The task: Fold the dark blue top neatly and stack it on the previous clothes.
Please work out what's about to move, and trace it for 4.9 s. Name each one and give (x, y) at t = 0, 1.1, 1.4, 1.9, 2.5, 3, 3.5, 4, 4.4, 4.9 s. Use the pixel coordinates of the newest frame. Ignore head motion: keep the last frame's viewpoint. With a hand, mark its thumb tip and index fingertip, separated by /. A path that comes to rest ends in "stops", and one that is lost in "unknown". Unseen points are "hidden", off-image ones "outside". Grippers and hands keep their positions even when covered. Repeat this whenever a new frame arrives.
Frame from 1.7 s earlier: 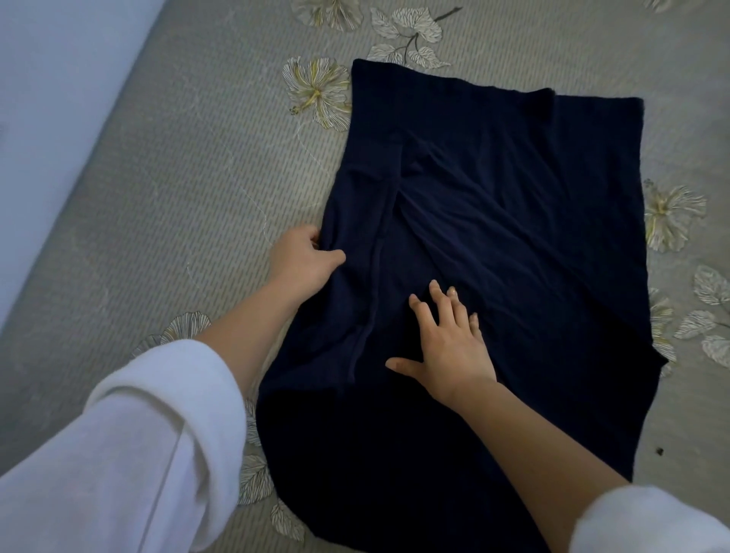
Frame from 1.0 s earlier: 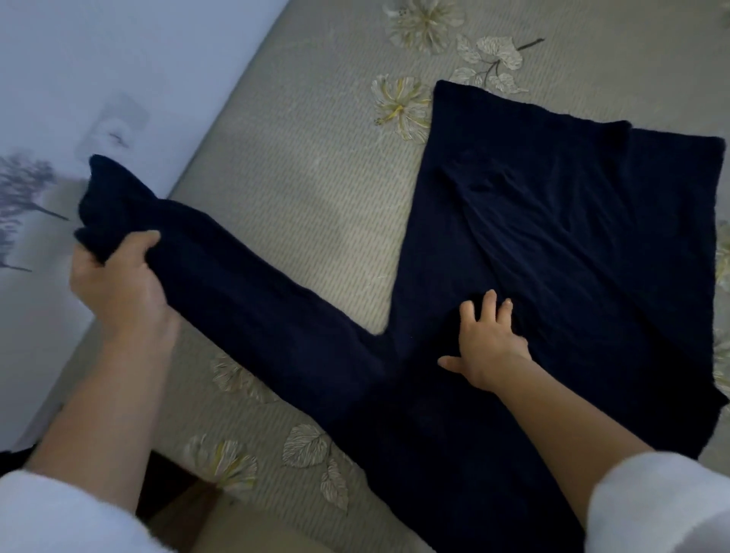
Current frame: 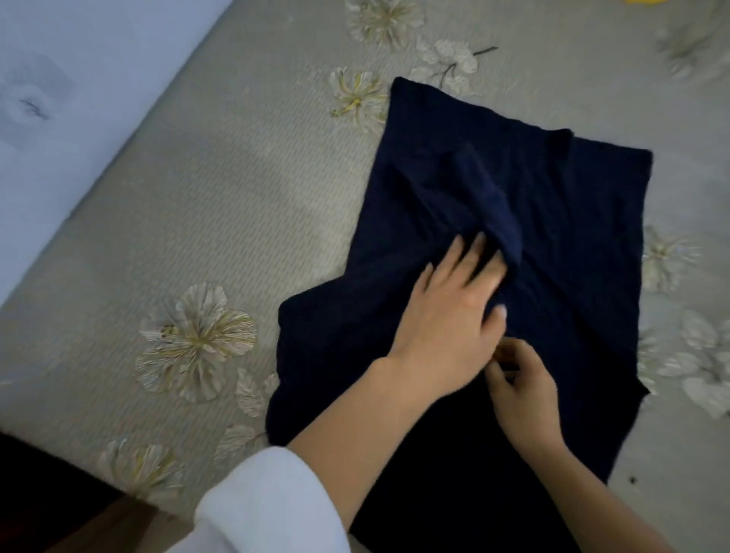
dark blue long-sleeved top: (479, 319) (492, 318) (496, 330) (496, 331) (490, 335) (516, 338) (506, 428) (514, 371) (496, 339) (492, 336)
left hand: (500, 302)/(501, 242) (373, 436)/(401, 385) (356, 484)/(397, 395) (334, 488)/(378, 416) outside/(413, 484) (418, 463)/(403, 493) outside (437, 330)/(456, 339) (450, 229)/(439, 214) (470, 265)/(477, 238)
right hand: (486, 357)/(486, 339) (582, 286)/(595, 277) (605, 307)/(618, 299) (498, 421)/(484, 375) outside/(546, 513) (586, 509)/(563, 501) outside (625, 356)/(612, 344) (596, 280)/(594, 276) (572, 298)/(568, 273)

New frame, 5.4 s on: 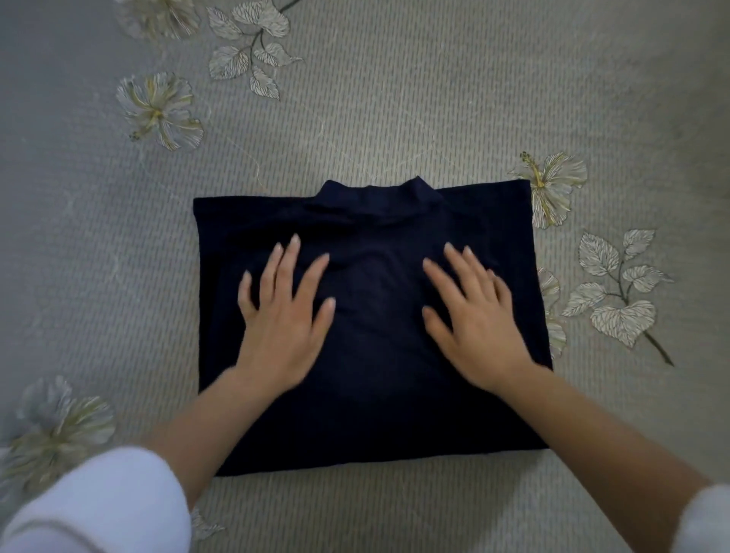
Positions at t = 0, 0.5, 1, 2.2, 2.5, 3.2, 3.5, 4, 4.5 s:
dark blue long-sleeved top: (371, 325) (376, 328) (376, 336) (372, 364) (361, 371) (267, 390) (271, 387) (267, 380) (255, 396)
left hand: (330, 301)/(319, 259) (239, 422)/(204, 403) (200, 456)/(210, 461) (420, 437)/(404, 380) (412, 424)/(407, 377) (176, 442)/(203, 424) (230, 458)/(225, 420) (196, 453)/(190, 427) (137, 466)/(145, 425)
right hand: (427, 308)/(429, 262) (536, 400)/(549, 384) (544, 434)/(541, 443) (522, 397)/(546, 385) (481, 406)/(469, 382) (239, 405)/(260, 367) (271, 301)/(298, 299) (254, 295)/(241, 268) (320, 298)/(341, 287)

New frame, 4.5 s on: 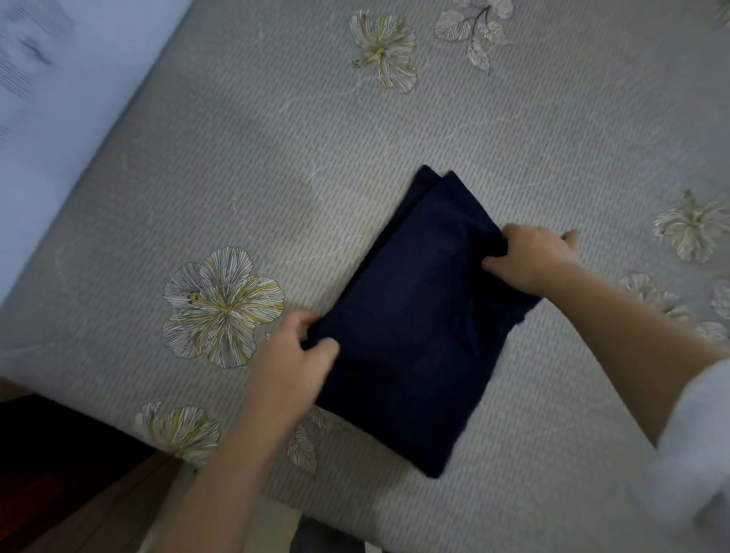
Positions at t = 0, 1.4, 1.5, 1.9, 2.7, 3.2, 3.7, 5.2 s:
dark blue long-sleeved top: (420, 322) outside outside hidden hidden hidden hidden outside
left hand: (333, 343)/(325, 314) (487, 520)/(469, 467) outside unknown
right hand: (485, 258)/(504, 255) outside outside unknown

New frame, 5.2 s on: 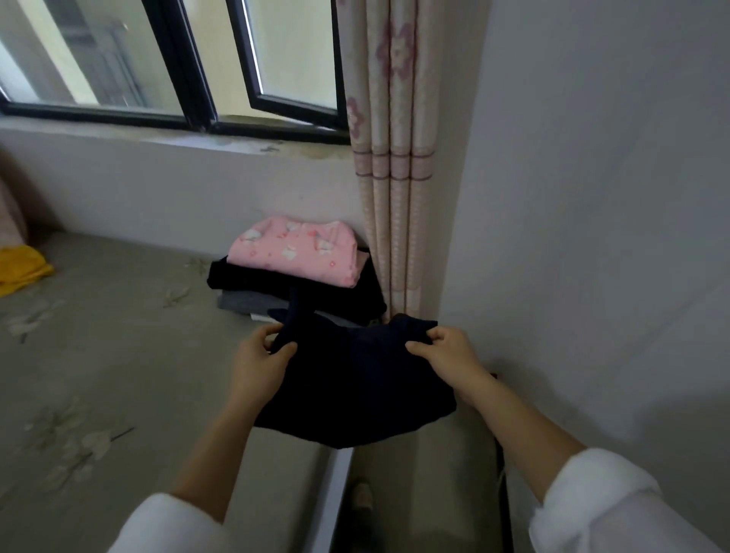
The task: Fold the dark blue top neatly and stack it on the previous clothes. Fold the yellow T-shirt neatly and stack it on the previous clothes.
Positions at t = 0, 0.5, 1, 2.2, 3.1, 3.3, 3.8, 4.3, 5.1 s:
dark blue long-sleeved top: (356, 382) (297, 225) (297, 223) (286, 241) (286, 241) (286, 241) hidden hidden hidden
left hand: (294, 343)/(289, 331) (252, 210)/(251, 204) (253, 208)/(247, 205) (297, 268)/(295, 265) outside outside unknown
right hand: (404, 343)/(418, 332) (335, 217)/(341, 216) (336, 229)/(352, 230) (333, 262)/(334, 258) (180, 523)/(179, 485) outside unknown

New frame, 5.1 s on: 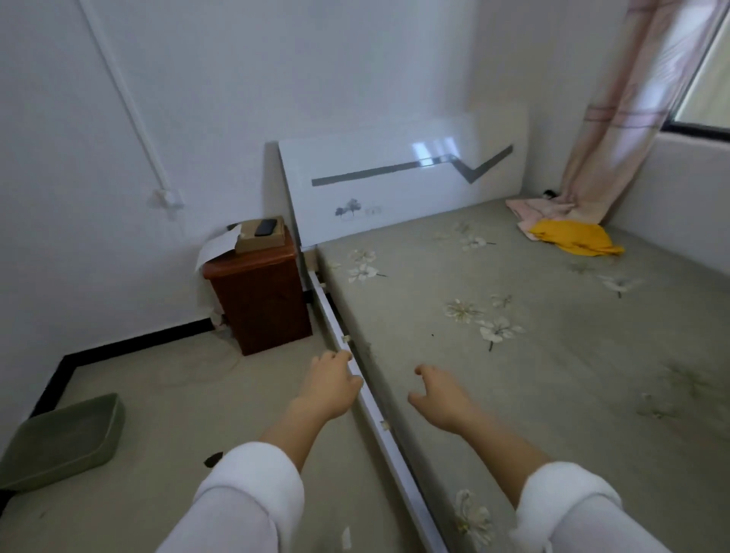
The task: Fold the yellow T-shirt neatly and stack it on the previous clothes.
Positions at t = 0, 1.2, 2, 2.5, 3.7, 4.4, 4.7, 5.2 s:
yellow T-shirt: (576, 237) (576, 237) (576, 237) (576, 237) (517, 253) (475, 270) (430, 276) (420, 229)
left hand: (357, 372)/(349, 352) (415, 229)/(417, 227) (455, 256)/(460, 250) (486, 247)/(489, 240) (484, 247)/(487, 242) (439, 274)/(450, 271) (396, 274)/(400, 278) (409, 186)/(409, 188)
right hand: (409, 391)/(418, 367) (451, 244)/(464, 245) (470, 267)/(488, 268) (497, 255)/(514, 255) (490, 263)/(489, 266) (450, 281)/(454, 283) (417, 292)/(418, 289) (439, 201)/(435, 200)

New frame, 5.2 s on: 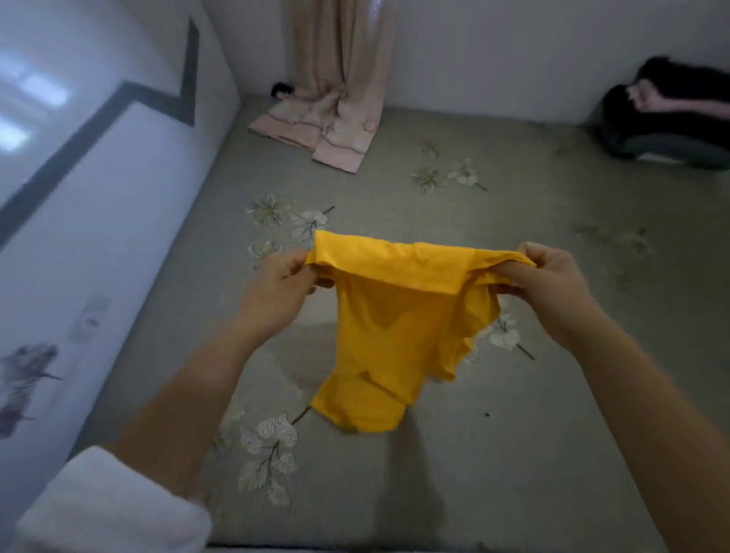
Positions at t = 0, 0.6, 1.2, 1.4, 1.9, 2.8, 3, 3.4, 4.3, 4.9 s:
yellow T-shirt: (394, 319) (388, 252) (384, 300) (383, 314) (447, 283) (387, 278) (383, 295) (361, 309) (383, 207) (390, 239)
left hand: (317, 260)/(340, 271) (275, 123)/(295, 147) (422, 107)/(406, 153) (475, 108)/(476, 133) (404, 330)/(409, 339) (296, 105)/(321, 127) (328, 93)/(334, 145) (285, 50)/(310, 119) (240, 9)/(257, 7) (286, 250)/(300, 236)
right hand: (491, 263)/(510, 275) (634, 98)/(635, 148) (456, 284)/(456, 270) (421, 273)/(413, 263) (484, 102)/(465, 127) (586, 151)/(592, 161) (584, 216)/(596, 215) (551, 251)/(539, 214) (594, 24)/(569, 54) (555, 244)/(549, 243)

